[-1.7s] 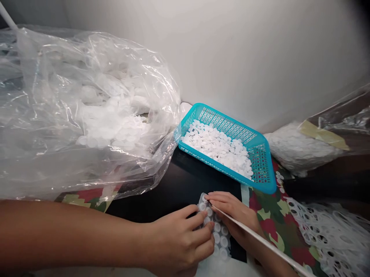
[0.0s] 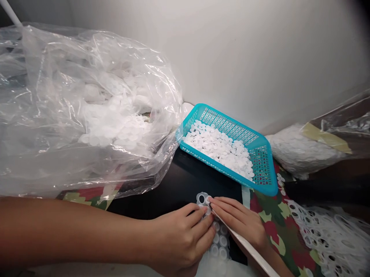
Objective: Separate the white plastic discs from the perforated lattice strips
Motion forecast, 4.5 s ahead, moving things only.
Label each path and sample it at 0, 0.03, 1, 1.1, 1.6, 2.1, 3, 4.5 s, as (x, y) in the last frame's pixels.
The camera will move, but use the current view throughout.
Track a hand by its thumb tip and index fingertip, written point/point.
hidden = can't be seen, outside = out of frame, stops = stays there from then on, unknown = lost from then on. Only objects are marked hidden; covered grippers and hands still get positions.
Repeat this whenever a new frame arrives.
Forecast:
long thin white stick: (246, 243) (246, 243) (270, 234) (270, 234) (267, 228) (263, 233) (286, 226) (273, 232)
left hand: (202, 256)/(216, 228) (202, 257)/(217, 229) (201, 258)/(217, 232) (202, 257)/(214, 233) (203, 244)/(207, 233) (203, 245)/(210, 232) (202, 248)/(209, 232) (203, 247)/(217, 223)
right hand: (224, 218)/(210, 208) (224, 218)/(210, 207) (226, 201)/(216, 194) (225, 201)/(217, 194) (221, 207)/(213, 206) (219, 209)/(210, 207) (234, 193)/(231, 189) (240, 200)/(233, 194)

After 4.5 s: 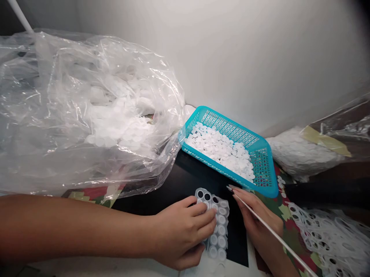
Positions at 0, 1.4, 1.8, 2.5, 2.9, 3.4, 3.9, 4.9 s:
white perforated lattice strip with discs: (216, 235) (216, 235) (216, 235) (215, 235) (216, 235) (218, 235) (219, 242) (220, 237)
long thin white stick: (273, 233) (259, 240) (272, 234) (308, 235) (309, 232) (261, 246) (252, 248) (251, 241)
left hand: (205, 248)/(218, 224) (205, 247)/(217, 224) (203, 248)/(214, 226) (203, 248)/(216, 225) (205, 251)/(211, 235) (203, 263)/(214, 243) (201, 269)/(215, 246) (199, 270)/(216, 246)
right hand: (241, 201)/(234, 195) (237, 214)/(224, 202) (243, 206)/(234, 197) (269, 204)/(269, 195) (264, 194)/(265, 186) (231, 218)/(224, 212) (211, 222)/(203, 213) (228, 211)/(215, 203)

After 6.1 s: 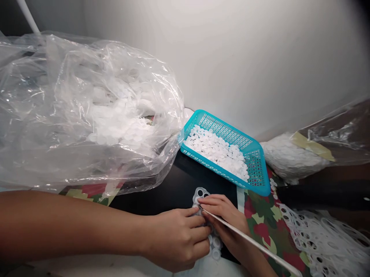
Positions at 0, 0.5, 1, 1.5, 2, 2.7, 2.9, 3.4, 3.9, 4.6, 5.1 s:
white perforated lattice strip with discs: (214, 241) (214, 242) (214, 242) (214, 236) (213, 235) (214, 238) (214, 236) stops
long thin white stick: (250, 239) (246, 240) (246, 243) (267, 234) (254, 242) (236, 247) (242, 242) (248, 238) (254, 237) (250, 241) (247, 243)
left hand: (198, 256)/(202, 245) (199, 254)/(203, 245) (200, 255)/(203, 245) (197, 258)/(206, 242) (198, 257)/(206, 243) (198, 256)/(206, 241) (197, 258)/(206, 242) (197, 258)/(206, 243) (198, 257)/(206, 242) (201, 247)/(208, 220) (200, 251)/(209, 226)
right hand: (208, 214)/(201, 212) (207, 213)/(198, 211) (206, 215)/(197, 210) (232, 202)/(227, 193) (216, 214)/(208, 210) (215, 219)/(203, 211) (218, 214)/(207, 205) (222, 211)/(213, 205) (227, 209)/(217, 203) (220, 214)/(211, 209) (226, 218)/(216, 210)

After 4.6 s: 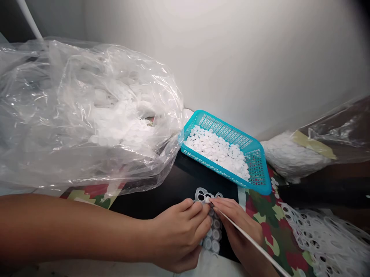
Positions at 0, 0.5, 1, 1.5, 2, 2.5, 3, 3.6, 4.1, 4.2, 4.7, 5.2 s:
white perforated lattice strip with discs: (212, 235) (213, 234) (212, 237) (200, 236) stops
long thin white stick: (251, 240) (248, 242) (242, 254) (232, 265) (226, 266) (237, 263) (241, 258) (242, 249) (251, 248) (252, 249) stops
left hand: (202, 247)/(209, 220) (202, 251)/(211, 225) (202, 248)/(208, 232) (213, 207)/(211, 194) (208, 201)/(210, 197) (203, 193)/(208, 204) (205, 195)/(212, 202) (207, 200)/(215, 205) (207, 198)/(214, 204) (208, 198)/(214, 204) (208, 200)/(214, 204) (206, 195)/(212, 202)
right hand: (221, 213)/(212, 208) (227, 217)/(217, 210) (224, 227)/(211, 213) (211, 232)/(198, 224) (213, 241)/(202, 228) (224, 238)/(210, 223) (219, 236)/(209, 226) (209, 223)/(204, 220) (211, 224)/(204, 222) (211, 225)/(205, 223) (212, 226)/(206, 227) (216, 228)/(209, 226)

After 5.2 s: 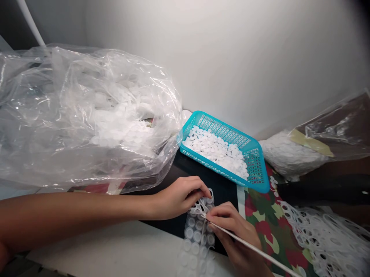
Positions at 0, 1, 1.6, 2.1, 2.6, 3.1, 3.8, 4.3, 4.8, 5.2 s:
long thin white stick: (251, 246) (252, 249) (252, 246) (268, 243) stops
left hand: (205, 194)/(210, 200) (204, 197)/(208, 206) (204, 198)/(208, 207) (204, 199)/(208, 202) (205, 199)/(208, 201) (205, 200)/(208, 202) (201, 200)/(206, 206) (201, 202)/(206, 207) (201, 202)/(207, 209) (199, 205)/(206, 208)
right hand: (215, 226)/(208, 223) (215, 227)/(207, 226) (219, 225)/(211, 222) (224, 220)/(219, 216) (226, 214)/(222, 212) (225, 215)/(221, 212) (225, 215)/(221, 212) (222, 216)/(218, 213) stops

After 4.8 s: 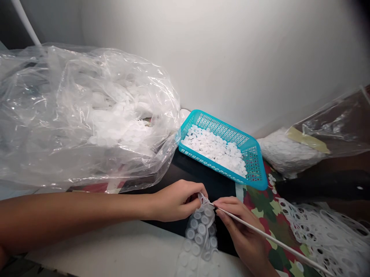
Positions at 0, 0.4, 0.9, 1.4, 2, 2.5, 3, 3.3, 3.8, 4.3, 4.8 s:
left hand: (200, 200)/(205, 206) (198, 203)/(205, 206) (198, 206)/(206, 208) (198, 206)/(205, 207) (200, 205)/(205, 207) (199, 196)/(207, 203) (205, 202)/(208, 194) (206, 202)/(209, 192) (207, 202)/(210, 192) (206, 202)/(209, 194) (204, 196)/(206, 190)
right hand: (221, 212)/(216, 211) (220, 213)/(216, 211) (220, 213)/(217, 212) (220, 213)/(216, 212) (225, 212)/(222, 209) (227, 209)/(226, 206) (225, 218)/(220, 216) (220, 211)/(216, 211) (219, 214)/(212, 210) (222, 218)/(215, 232) (203, 235)/(200, 230)

